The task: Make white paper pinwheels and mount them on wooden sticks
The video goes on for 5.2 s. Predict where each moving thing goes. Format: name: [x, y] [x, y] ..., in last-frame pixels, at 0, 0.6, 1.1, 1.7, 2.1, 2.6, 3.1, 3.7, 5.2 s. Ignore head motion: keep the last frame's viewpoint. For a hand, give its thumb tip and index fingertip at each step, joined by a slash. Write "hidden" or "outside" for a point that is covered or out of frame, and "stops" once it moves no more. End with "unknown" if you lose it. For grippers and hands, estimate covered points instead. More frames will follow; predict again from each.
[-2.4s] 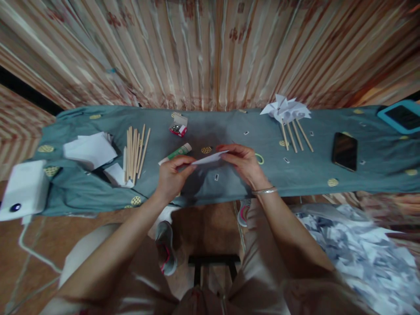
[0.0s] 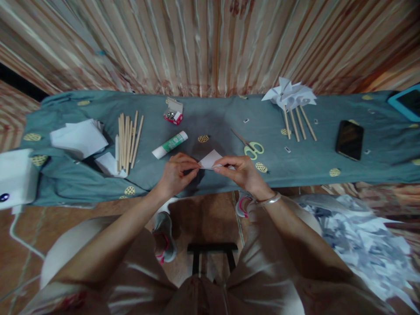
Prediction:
left hand: [199, 168]/[201, 170] [196, 165]/[198, 167] [190, 160]/[193, 160] [201, 177]/[203, 175] [197, 168]/[201, 165] [206, 186]/[214, 172] [205, 187]/[213, 170] [205, 187]/[213, 170] [200, 188]/[209, 171]
right hand: [214, 169]/[214, 171] [217, 169]/[217, 170] [222, 161]/[222, 160] [212, 174]/[213, 175] [216, 164]/[215, 166] [216, 160]/[217, 163] [217, 159]/[217, 162] [217, 159]/[217, 159] [216, 168]/[215, 160]

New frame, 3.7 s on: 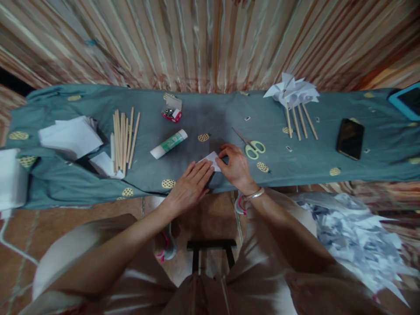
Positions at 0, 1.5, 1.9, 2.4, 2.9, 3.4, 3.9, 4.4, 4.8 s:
left hand: [206, 187]/[213, 170] [200, 188]/[210, 171] [191, 188]/[200, 171] [199, 186]/[200, 168] [196, 188]/[195, 171] [191, 188]/[191, 175] [193, 176]/[192, 162] [196, 168]/[206, 155] [207, 171]/[212, 170]
right hand: [218, 158]/[218, 159] [216, 168]/[215, 159] [226, 170]/[224, 158] [230, 171]/[228, 159] [230, 170]/[228, 159] [235, 170]/[228, 161] [220, 165]/[219, 157] [215, 158]/[212, 157] [225, 156]/[216, 157]

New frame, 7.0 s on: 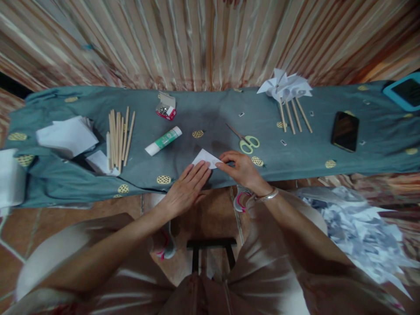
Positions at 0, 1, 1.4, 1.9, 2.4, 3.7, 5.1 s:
white square paper sheet: [205, 160] [205, 160] [204, 159] [204, 158] [204, 159] [205, 163] [195, 150]
left hand: [203, 191]/[210, 171] [205, 191]/[209, 169] [206, 192]/[208, 169] [205, 192]/[208, 169] [204, 192]/[209, 168] [183, 188]/[188, 176] [183, 148]/[182, 142]
right hand: [217, 164]/[219, 167] [219, 161]/[221, 165] [216, 171]/[209, 168] [216, 175]/[207, 171] [216, 177]/[207, 173] [230, 173]/[222, 170] [211, 157]/[208, 160]

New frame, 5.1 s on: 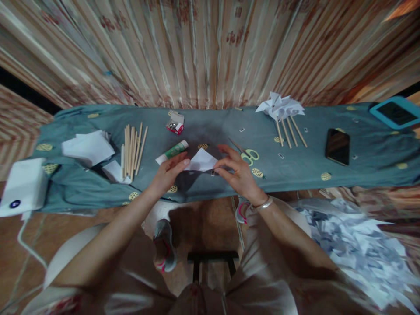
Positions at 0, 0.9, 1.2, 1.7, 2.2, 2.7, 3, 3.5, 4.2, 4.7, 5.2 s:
white square paper sheet: [201, 162] [208, 164] [212, 159] [207, 146] [194, 130] [194, 130] [200, 133] [202, 134] [203, 135] [205, 139] [206, 142]
green-handled scissors: [244, 153] [244, 153] [244, 153] [242, 152] [233, 160] [223, 168] stops
left hand: [191, 160]/[189, 154] [204, 165]/[197, 169] [208, 165]/[203, 169] [203, 150]/[198, 156] [192, 135]/[189, 139] [191, 135]/[189, 139] [197, 137]/[194, 142] [200, 138]/[196, 143] [202, 139]/[198, 144] [203, 144]/[200, 147] [205, 146]/[202, 149]
right hand: [216, 168]/[213, 170] [222, 158]/[223, 150] [221, 153]/[223, 151] [247, 157]/[245, 153] [231, 161]/[233, 157] [226, 176]/[215, 175] [226, 176]/[215, 175] [225, 177]/[216, 175] [224, 179]/[217, 176] stops

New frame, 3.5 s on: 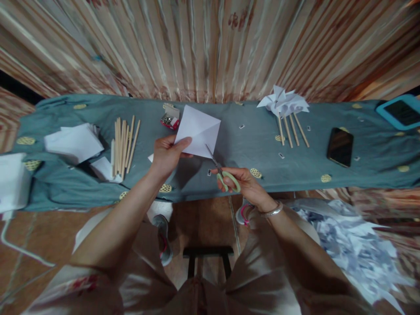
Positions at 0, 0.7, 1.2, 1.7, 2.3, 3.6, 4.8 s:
white square paper sheet: [198, 132] [199, 133] [200, 137] [202, 140] [202, 141] [215, 166] [198, 141]
green-handled scissors: [220, 171] [220, 170] [220, 172] [220, 172] [221, 172] [241, 156] [225, 160]
left hand: [195, 136]/[191, 141] [197, 138]/[193, 142] [198, 143]/[195, 145] [200, 146]/[197, 148] [201, 146]/[198, 148] [210, 166]/[206, 166] [203, 150]/[198, 150]
right hand: [221, 180]/[212, 176] [220, 182]/[213, 178] [219, 183]/[213, 178] [219, 183]/[213, 178] [219, 183]/[214, 177] [230, 168]/[232, 158] [213, 170]/[216, 163]

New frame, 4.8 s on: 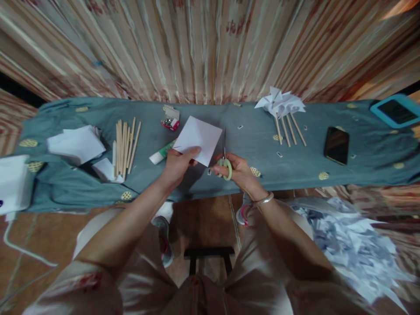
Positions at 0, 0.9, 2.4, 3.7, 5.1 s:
green-handled scissors: [224, 158] [213, 175] [213, 174] stops
right hand: [213, 168]/[216, 162] [205, 185]/[207, 184] [204, 181]/[208, 183] [205, 182]/[208, 179] [205, 180]/[209, 178]

